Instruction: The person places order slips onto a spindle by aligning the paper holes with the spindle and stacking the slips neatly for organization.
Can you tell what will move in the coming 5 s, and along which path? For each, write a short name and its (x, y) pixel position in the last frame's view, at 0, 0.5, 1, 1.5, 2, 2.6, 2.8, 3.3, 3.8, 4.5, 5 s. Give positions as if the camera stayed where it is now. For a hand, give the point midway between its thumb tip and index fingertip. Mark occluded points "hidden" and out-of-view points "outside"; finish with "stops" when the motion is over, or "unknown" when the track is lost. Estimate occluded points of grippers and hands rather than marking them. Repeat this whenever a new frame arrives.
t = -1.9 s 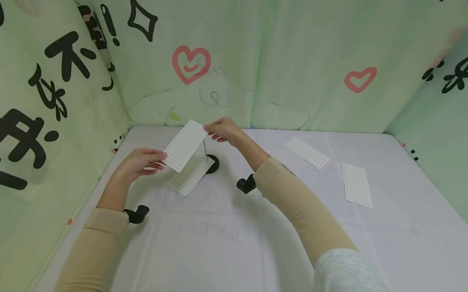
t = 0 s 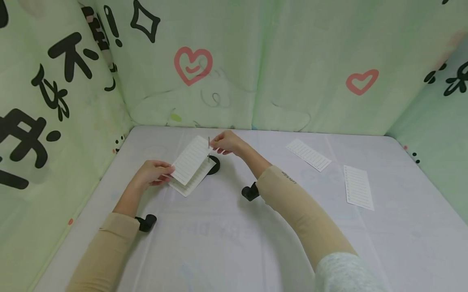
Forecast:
white lined order slip: (190, 160) (192, 166) (192, 169) stops
left hand: (182, 168) (181, 171) (181, 174) stops
right hand: (217, 146) (219, 153) (219, 157) (219, 159) (218, 159) (223, 157) (233, 155) (288, 154) (336, 163) (358, 176) (359, 178)

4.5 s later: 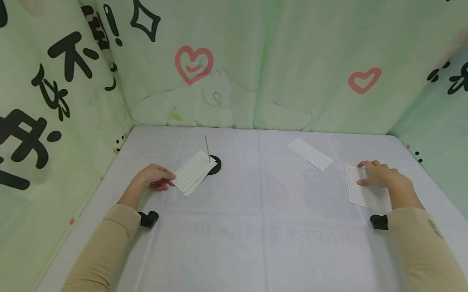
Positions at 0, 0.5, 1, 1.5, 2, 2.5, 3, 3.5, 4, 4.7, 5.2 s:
white lined order slip: (359, 188) (360, 188) (360, 187) (360, 188) (360, 188) (353, 185) (333, 166) (299, 153) (252, 141) (210, 140) (196, 140)
left hand: (182, 177) (182, 176) (182, 177) (182, 177) (182, 177) (182, 177) (182, 177) (177, 174) (190, 147) (197, 147) (183, 148)
right hand: (360, 175) (361, 177) (361, 175) (362, 174) (368, 170) (369, 162) (358, 154) (323, 140) (279, 126) (235, 124) (224, 130)

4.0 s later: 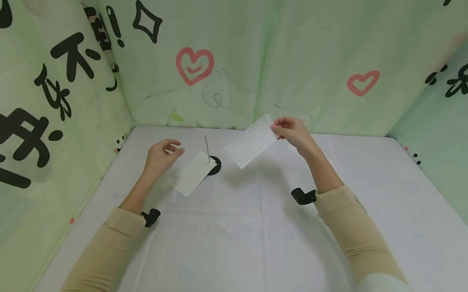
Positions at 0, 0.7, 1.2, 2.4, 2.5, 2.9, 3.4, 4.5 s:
white lined order slip: (252, 141) (210, 140) (197, 140) (188, 147) (188, 147) (189, 146) (190, 154) (193, 170)
left hand: (190, 148) (197, 147) (183, 149) (175, 155) (176, 155) (177, 155) (178, 160) (181, 176)
right hand: (278, 127) (235, 125) (224, 131) (217, 133) (217, 133) (217, 134) (219, 142) (220, 159)

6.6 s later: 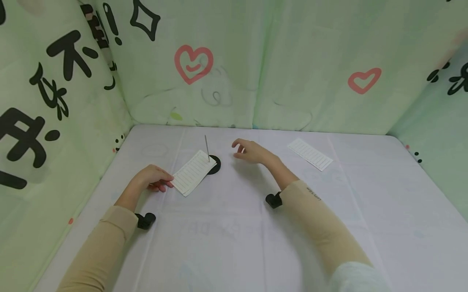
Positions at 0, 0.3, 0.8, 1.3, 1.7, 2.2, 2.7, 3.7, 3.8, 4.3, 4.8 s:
white lined order slip: (310, 154) (310, 154) (303, 149) (298, 145) (298, 145) (297, 145) (297, 145) (297, 147) (296, 148) (298, 154) (303, 155)
right hand: (240, 151) (268, 141) (297, 141) (304, 144) (304, 145) (304, 146) (303, 143) (302, 142) (302, 142) (302, 138) (306, 135)

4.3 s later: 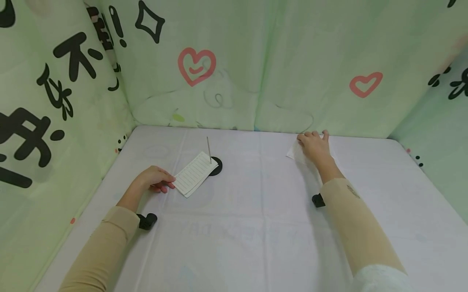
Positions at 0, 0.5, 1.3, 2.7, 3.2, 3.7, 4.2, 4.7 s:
white lined order slip: (300, 156) (305, 157) (282, 154) (223, 163) (217, 162) (204, 158) (190, 147) (187, 147)
left hand: (182, 180) (182, 179) (181, 180) (217, 173) (208, 174) (194, 167) (179, 153) (176, 153)
right hand: (304, 140) (307, 137) (300, 137) (245, 146) (241, 146) (232, 142) (221, 137) (218, 136)

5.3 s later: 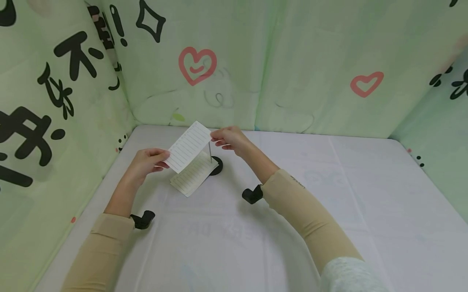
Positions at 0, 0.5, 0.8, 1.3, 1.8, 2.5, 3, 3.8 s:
white lined order slip: (189, 147) (189, 147) (189, 147) (191, 146) (191, 155) (194, 166) (194, 171) hidden
left hand: (178, 154) (178, 154) (178, 154) (181, 154) (182, 162) (183, 171) (185, 176) unknown
right hand: (218, 136) (217, 135) (217, 135) (218, 134) (220, 145) (222, 157) (223, 162) unknown

